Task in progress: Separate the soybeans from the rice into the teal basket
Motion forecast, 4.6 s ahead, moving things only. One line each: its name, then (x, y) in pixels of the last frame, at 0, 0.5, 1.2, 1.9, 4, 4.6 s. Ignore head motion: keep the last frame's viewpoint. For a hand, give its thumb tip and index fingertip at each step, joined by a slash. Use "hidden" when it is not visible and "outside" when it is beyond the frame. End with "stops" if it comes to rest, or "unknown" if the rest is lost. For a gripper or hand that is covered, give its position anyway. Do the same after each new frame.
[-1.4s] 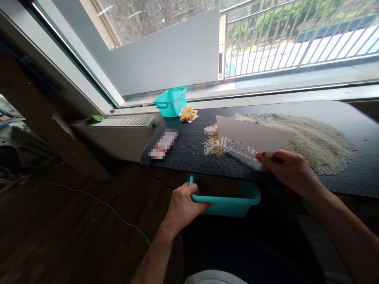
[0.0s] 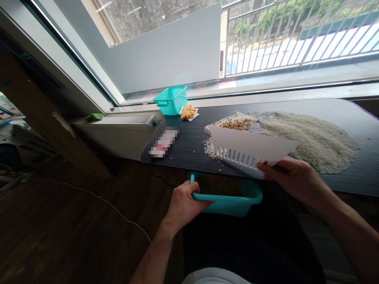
white slotted plastic scraper: (250, 148) (245, 147) (242, 145) (247, 150) hidden (292, 136)
teal basket with soybeans: (226, 194) (226, 195) (224, 193) (223, 193) (218, 193) (227, 196)
right hand: (256, 164)/(262, 174) (253, 162)/(259, 171) (249, 160)/(256, 168) (253, 168)/(260, 176) unknown

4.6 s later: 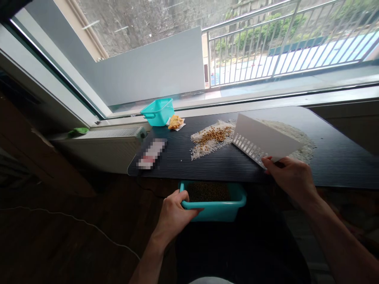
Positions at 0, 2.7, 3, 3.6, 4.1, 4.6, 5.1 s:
white slotted plastic scraper: (262, 140) (274, 169) (250, 168) (238, 168) (242, 156) (240, 160) (231, 165)
teal basket with soybeans: (213, 201) (224, 204) (222, 204) (214, 200) stops
left hand: (196, 206)/(184, 209) (208, 211)/(192, 210) (205, 211)/(190, 210) (198, 208)/(184, 209) stops
right hand: (261, 157)/(264, 164) (277, 191)/(279, 193) (255, 188)/(257, 190) (244, 183)/(248, 186) (246, 174)/(251, 179) (243, 178)/(248, 181) (238, 182)/(241, 186)

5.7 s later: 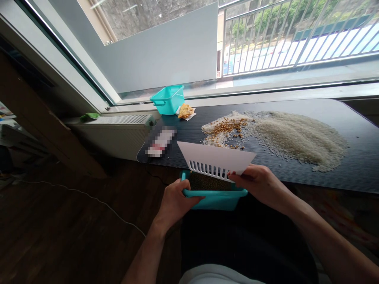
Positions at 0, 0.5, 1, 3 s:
white slotted plastic scraper: (214, 161) (255, 160) (293, 145) (261, 149)
teal basket with soybeans: (214, 192) (223, 193) (230, 196) (226, 194)
left hand: (199, 194)/(185, 197) (207, 198)/(193, 198) (211, 199)/(198, 199) (209, 198)/(196, 199)
right hand: (226, 174)/(229, 183) (259, 181)/(256, 183) (291, 167)/(290, 171) (268, 166)/(271, 172)

